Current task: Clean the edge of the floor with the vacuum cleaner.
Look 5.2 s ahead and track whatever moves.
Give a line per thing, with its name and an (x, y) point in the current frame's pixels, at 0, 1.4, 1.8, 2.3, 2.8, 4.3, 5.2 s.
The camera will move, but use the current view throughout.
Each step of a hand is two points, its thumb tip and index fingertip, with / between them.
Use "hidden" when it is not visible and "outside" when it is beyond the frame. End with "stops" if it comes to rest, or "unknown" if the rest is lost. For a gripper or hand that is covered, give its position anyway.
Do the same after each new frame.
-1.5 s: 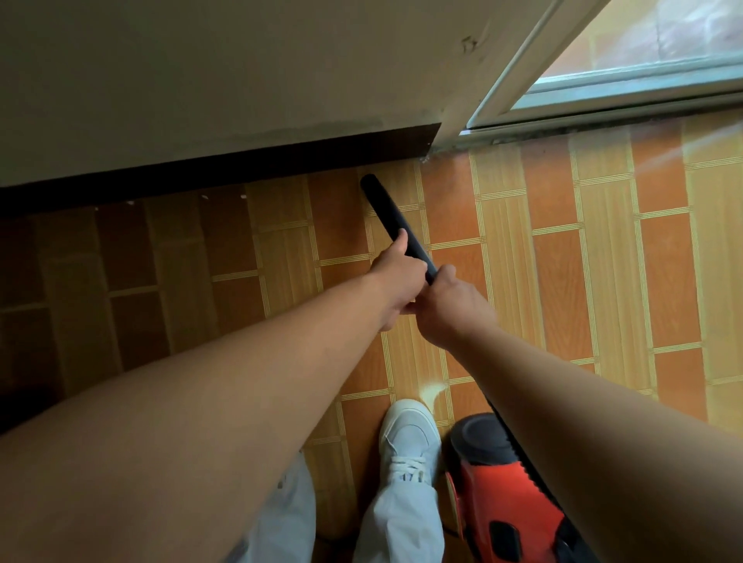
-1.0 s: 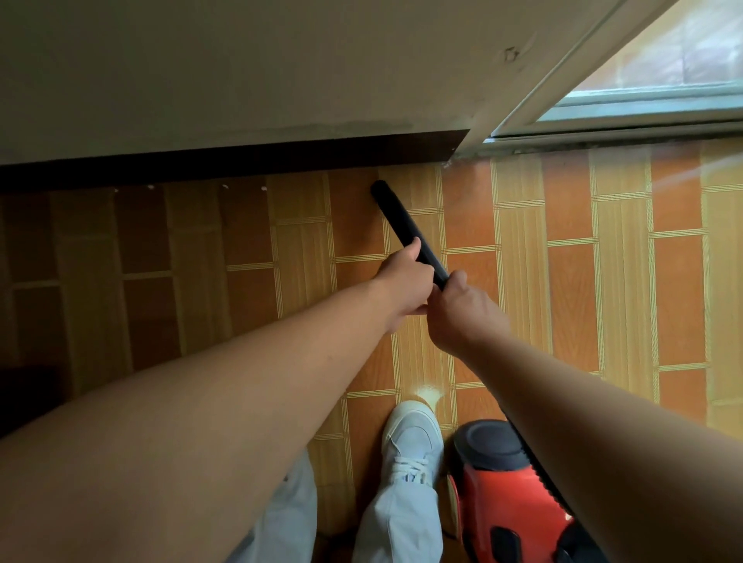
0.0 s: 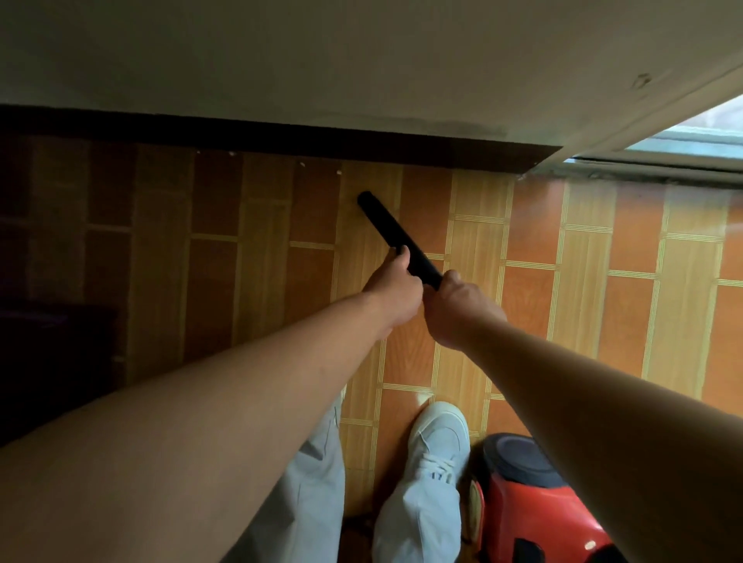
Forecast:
black vacuum cleaner wand with hose: (403, 244) (349, 233) (341, 225) (318, 231) (283, 220) (237, 212) (243, 213)
left hand: (414, 276)/(404, 240) (362, 268)/(356, 232) (352, 258)/(345, 222) (329, 256)/(318, 223) (300, 247)/(284, 214) (258, 241)/(241, 209) (261, 242)/(248, 209)
right hand: (431, 286)/(443, 290) (380, 280)/(391, 289) (363, 266)/(383, 276) (349, 290)/(364, 285) (310, 266)/(326, 267) (274, 262)/(283, 255) (274, 262)/(286, 256)

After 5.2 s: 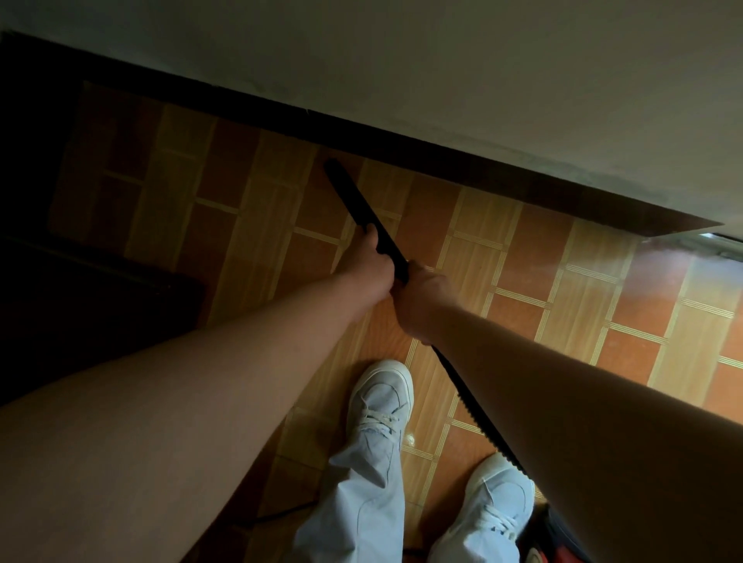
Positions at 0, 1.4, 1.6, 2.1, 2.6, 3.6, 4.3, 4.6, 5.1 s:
black vacuum cleaner wand with hose: (371, 225) (464, 261) (450, 268) (359, 237) (322, 210) (487, 275) (450, 258) (410, 240) (385, 234)
left hand: (381, 257)/(370, 220) (476, 299)/(455, 253) (473, 301)/(441, 260) (379, 265)/(350, 231) (345, 235)/(315, 203) (504, 310)/(479, 265) (468, 290)/(438, 248) (431, 271)/(401, 229) (412, 264)/(388, 232)
right hand: (396, 281)/(403, 277) (491, 332)/(488, 322) (475, 337)/(471, 323) (379, 298)/(390, 304) (346, 273)/(352, 272) (507, 343)/(510, 343) (475, 322)/(477, 320) (437, 297)/(440, 299) (412, 292)/(418, 294)

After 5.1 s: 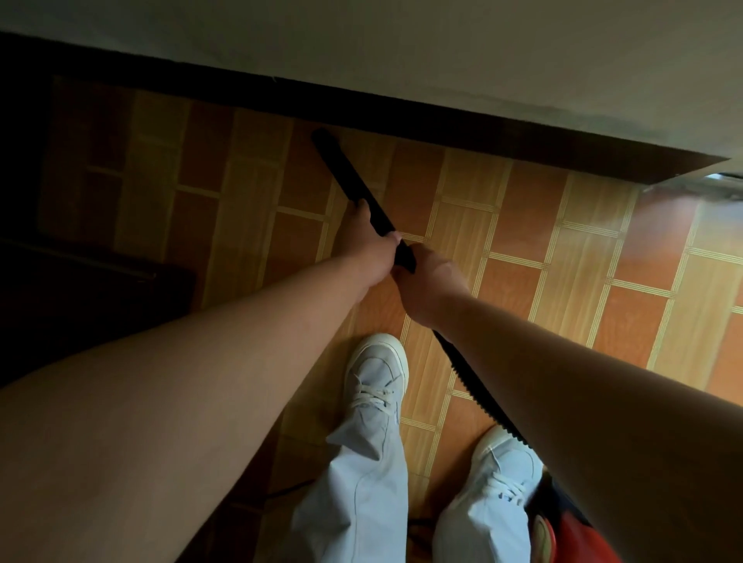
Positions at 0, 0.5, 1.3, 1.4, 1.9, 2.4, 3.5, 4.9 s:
black vacuum cleaner wand with hose: (365, 202) (343, 194) (359, 194) (373, 199) (412, 212) (448, 226) (558, 260) (672, 292)
left hand: (395, 232)/(370, 200) (373, 224)/(339, 190) (392, 223)/(361, 194) (410, 228)/(377, 197) (442, 245)/(405, 204) (474, 264)/(439, 219) (578, 300)/(539, 249) (686, 342)/(650, 281)
right hand: (395, 259)/(403, 262) (375, 250)/(380, 251) (396, 249)/(400, 256) (412, 255)/(414, 261) (445, 272)/(446, 277) (477, 293)/(477, 292) (586, 335)/(582, 335) (670, 372)/(664, 368)

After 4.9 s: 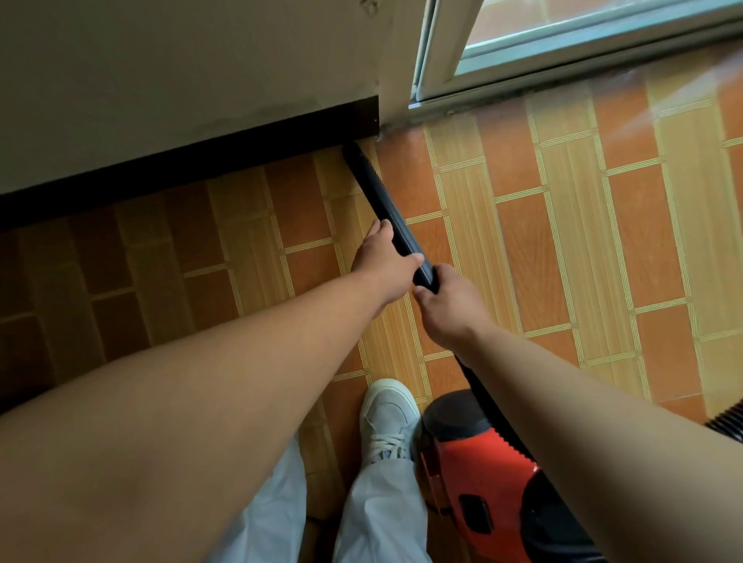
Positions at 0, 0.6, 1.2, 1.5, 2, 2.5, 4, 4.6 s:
black vacuum cleaner wand with hose: (391, 217) (403, 220) (391, 263) (400, 274) hidden hidden hidden hidden
left hand: (418, 252)/(381, 214) (426, 258)/(395, 219) (423, 302)/(393, 268) (434, 308)/(403, 295) unknown
right hand: (418, 282)/(426, 280) (423, 288)/(431, 288) (427, 340)/(441, 337) (454, 373)/(483, 386) unknown

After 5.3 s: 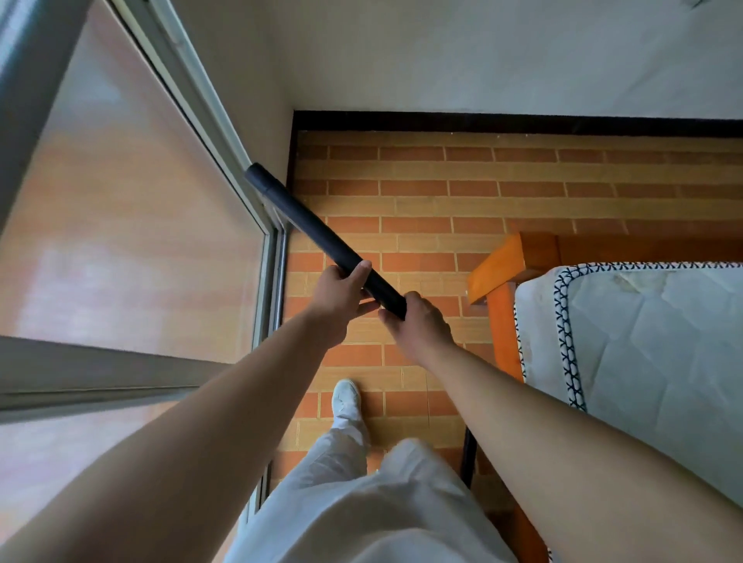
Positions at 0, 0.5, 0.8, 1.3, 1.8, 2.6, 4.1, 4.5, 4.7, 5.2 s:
black vacuum cleaner wand with hose: (329, 241) (356, 170) (363, 118) (344, 106) (334, 114) (337, 206) (320, 205) (319, 219) stops
left hand: (366, 264)/(366, 274) (389, 182)/(380, 192) (393, 133)/(384, 145) (366, 117)/(361, 129) (352, 120)/(350, 130) (348, 212)/(351, 215) (332, 214)/(317, 209) (331, 226)/(319, 222) stops
right hand: (380, 309)/(397, 307) (402, 234)/(413, 233) (405, 187)/(409, 183) (376, 156)/(381, 156) (365, 153)/(371, 152) (354, 217)/(359, 221) (335, 217)/(332, 209) (337, 226)/(330, 222) stops

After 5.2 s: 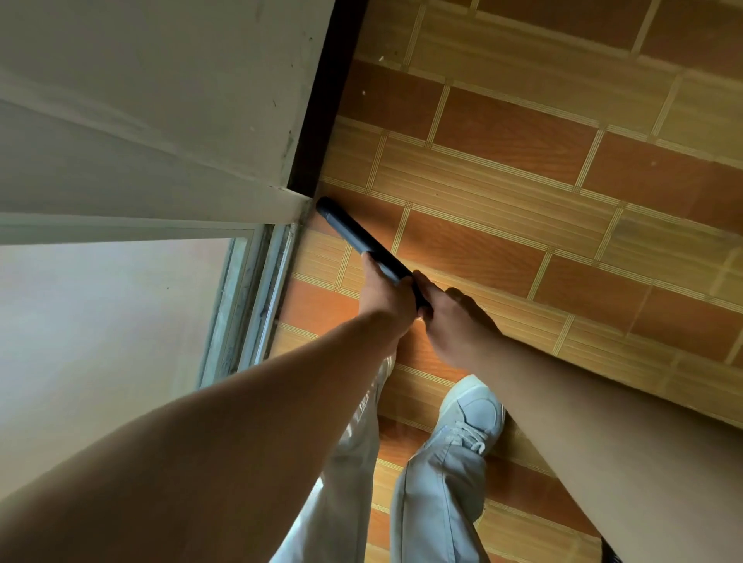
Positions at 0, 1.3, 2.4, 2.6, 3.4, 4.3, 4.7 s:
black vacuum cleaner wand with hose: (374, 252) (374, 248) (402, 174) (400, 175) (413, 135) (388, 165) (398, 184)
left hand: (406, 281)/(377, 252) (404, 280)/(389, 260) (419, 215)/(393, 178) (416, 215)/(396, 179) (424, 184)/(412, 138) (411, 204)/(383, 165) (420, 228)/(386, 183)
right hand: (424, 303)/(413, 264) (418, 299)/(404, 272) (428, 239)/(430, 200) (426, 243)/(424, 202) (429, 206)/(430, 167) (421, 221)/(422, 186) (428, 239)/(430, 225)

